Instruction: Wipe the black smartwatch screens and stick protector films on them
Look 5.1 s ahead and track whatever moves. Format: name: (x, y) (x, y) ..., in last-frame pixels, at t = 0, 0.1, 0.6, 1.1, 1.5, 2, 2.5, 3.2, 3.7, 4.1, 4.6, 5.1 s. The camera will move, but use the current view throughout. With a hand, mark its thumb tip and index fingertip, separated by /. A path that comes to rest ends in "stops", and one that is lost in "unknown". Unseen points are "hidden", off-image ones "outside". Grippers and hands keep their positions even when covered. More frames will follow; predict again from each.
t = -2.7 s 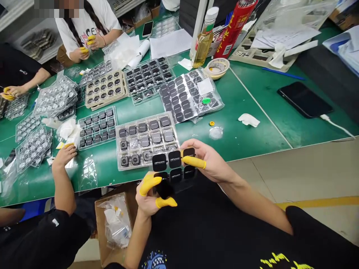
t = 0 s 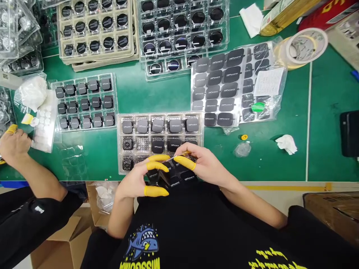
black square smartwatch: (163, 180) (163, 180) (163, 181) (167, 187) (164, 186) (164, 187) (161, 180) (162, 162) (159, 165) stops
clear sheet of black protector films: (177, 172) (178, 174) (177, 172) (179, 177) (183, 187) (181, 188) (177, 191) (174, 170) (173, 177) stops
black protector film: hidden hidden hidden hidden hidden hidden (173, 170) (175, 165) (157, 171) stops
left hand: (166, 198)/(168, 174) (167, 198)/(169, 174) (169, 197)/(167, 173) (175, 203)/(172, 176) (171, 205)/(168, 176) (172, 205)/(169, 177) (169, 199)/(164, 170) (167, 183)/(160, 150) (164, 188)/(160, 152) (167, 188)/(160, 154) stops
right hand: (174, 157)/(176, 159) (174, 160)/(174, 158) (178, 165)/(175, 152) (178, 163)/(175, 161) (176, 168)/(169, 161) (174, 172)/(170, 165) (180, 170)/(172, 177) (182, 171)/(176, 170) (162, 170)/(163, 175) (159, 168)/(161, 172) stops

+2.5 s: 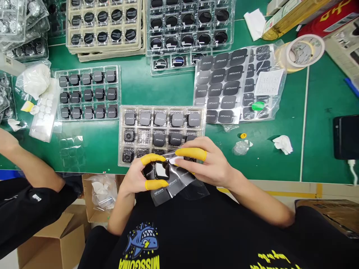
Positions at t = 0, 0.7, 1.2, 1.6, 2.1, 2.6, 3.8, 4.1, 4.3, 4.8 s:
black square smartwatch: (162, 170) (164, 153) (160, 156) (161, 157) (160, 156) (160, 158) (160, 157) (162, 156) (160, 155) (157, 153)
clear sheet of black protector films: (177, 182) (175, 161) (174, 167) (174, 167) (172, 166) (172, 167) (172, 163) (171, 176) (167, 177) (170, 188)
black protector film: (174, 160) (179, 149) (160, 157) (159, 158) (159, 158) (158, 159) (160, 157) (162, 155) (160, 153) (157, 152)
left hand: (169, 188)/(164, 162) (167, 172)/(162, 142) (164, 177)/(162, 143) (167, 178)/(161, 144) (166, 177)/(160, 144) (165, 176)/(159, 145) (164, 175)/(161, 147) (166, 174)/(163, 151) (165, 167)/(161, 150) (162, 161)/(162, 155)
right hand: (181, 160)/(173, 166) (186, 154)/(180, 154) (165, 155)/(166, 160) (162, 154)/(164, 158) (161, 152)/(163, 158) (160, 153)/(162, 158) (159, 165)/(161, 150) (156, 159)/(165, 156) (157, 154)/(165, 156) (155, 159)/(166, 159)

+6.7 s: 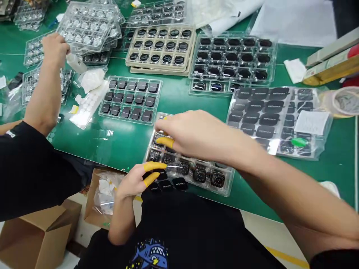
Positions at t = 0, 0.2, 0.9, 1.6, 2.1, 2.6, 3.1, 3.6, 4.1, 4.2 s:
black square smartwatch: (158, 138) (158, 138) (166, 150) (179, 169) (180, 163) (190, 175) (182, 172) (197, 179) (182, 171) (183, 169)
clear sheet of black protector films: hidden (163, 184) (160, 173) (190, 191) (187, 184) (196, 187) (182, 167) (216, 187) (199, 176) (199, 173)

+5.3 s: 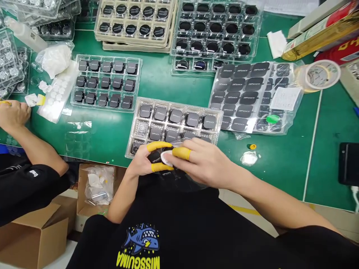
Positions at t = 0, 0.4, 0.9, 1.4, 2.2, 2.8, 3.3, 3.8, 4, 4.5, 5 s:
black square smartwatch: (165, 157) (163, 155) (165, 151) (165, 151) (162, 152) (162, 153) (160, 152) (160, 151) (156, 156) (157, 150) (159, 148)
clear sheet of black protector films: (177, 174) (174, 172) (174, 165) (177, 167) (173, 166) (173, 163) (170, 164) (170, 163) (164, 170) (162, 163) (165, 162)
crumpled white wipe: (166, 158) (164, 155) (169, 147) (170, 145) (165, 150) (176, 154) (166, 151) (166, 147) (158, 158) (158, 149) (163, 146)
left hand: (173, 171)/(171, 147) (171, 167)/(169, 145) (171, 164)/(167, 141) (169, 166)/(166, 140) (168, 169)/(165, 141) (165, 170)/(163, 142) (166, 166)/(162, 141) (166, 166)/(162, 142) (168, 164)/(164, 144) (165, 162)/(161, 142) (166, 160)/(161, 140)
right hand: (177, 160)/(164, 159) (174, 158)/(163, 156) (179, 151)/(165, 148) (181, 146)/(164, 145) (177, 153)/(165, 149) (187, 158)/(176, 157) (176, 158)/(163, 155) (174, 157)/(161, 152) (167, 162)/(157, 156) (165, 155)/(156, 148) (170, 155)/(160, 147)

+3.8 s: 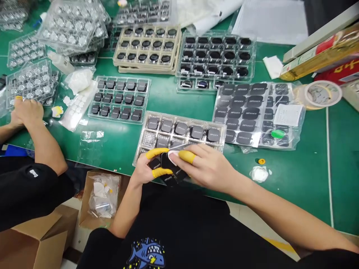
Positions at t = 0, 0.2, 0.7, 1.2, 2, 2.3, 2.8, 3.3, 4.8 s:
clear sheet of black protector films: (177, 173) (170, 180) (169, 173) (171, 172) (173, 176) (175, 169) (176, 175) (176, 177) (174, 170)
crumpled white wipe: (173, 157) (165, 167) (165, 159) (170, 156) (166, 160) (181, 156) (180, 156) (173, 157) (182, 179)
left hand: (172, 176)/(169, 153) (175, 174)/(171, 155) (172, 172)/(167, 153) (172, 170)/(167, 151) (175, 173)/(171, 151) (168, 172)/(163, 149) (168, 181)/(164, 151) (170, 182)/(165, 152) (167, 182)/(161, 153)
right hand: (180, 167)/(168, 161) (173, 171)/(164, 165) (171, 165)/(163, 158) (176, 165)/(166, 157) (175, 167)/(162, 162) (193, 159)/(175, 154) (189, 158)/(174, 154) (185, 160)/(169, 157) (190, 178)/(177, 179)

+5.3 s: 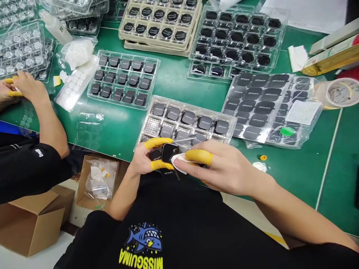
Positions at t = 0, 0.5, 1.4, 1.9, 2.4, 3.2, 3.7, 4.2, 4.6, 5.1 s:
clear sheet of black protector films: (178, 163) (178, 168) (178, 165) (180, 154) (179, 166) (181, 163) (180, 166) (181, 154) (180, 161) (189, 167)
crumpled white wipe: (178, 162) (174, 147) (175, 145) (176, 161) (174, 146) (181, 144) (172, 153) (174, 162) (191, 144) (293, 165)
left hand: (172, 172)/(171, 141) (176, 170)/(175, 140) (174, 167)/(173, 139) (171, 166)/(170, 139) (174, 167)/(173, 139) (172, 166)/(170, 140) (173, 168)/(172, 141) (170, 166)/(171, 140) (169, 165)/(167, 139) (174, 175)/(177, 146)
right hand: (188, 163)/(175, 162) (186, 153)/(173, 149) (185, 151)/(173, 147) (186, 165)/(173, 162) (184, 151)/(172, 147) (191, 150)/(178, 146) (183, 156)/(171, 153) (181, 166)/(168, 165) (205, 145)/(189, 140) (297, 170)/(300, 161)

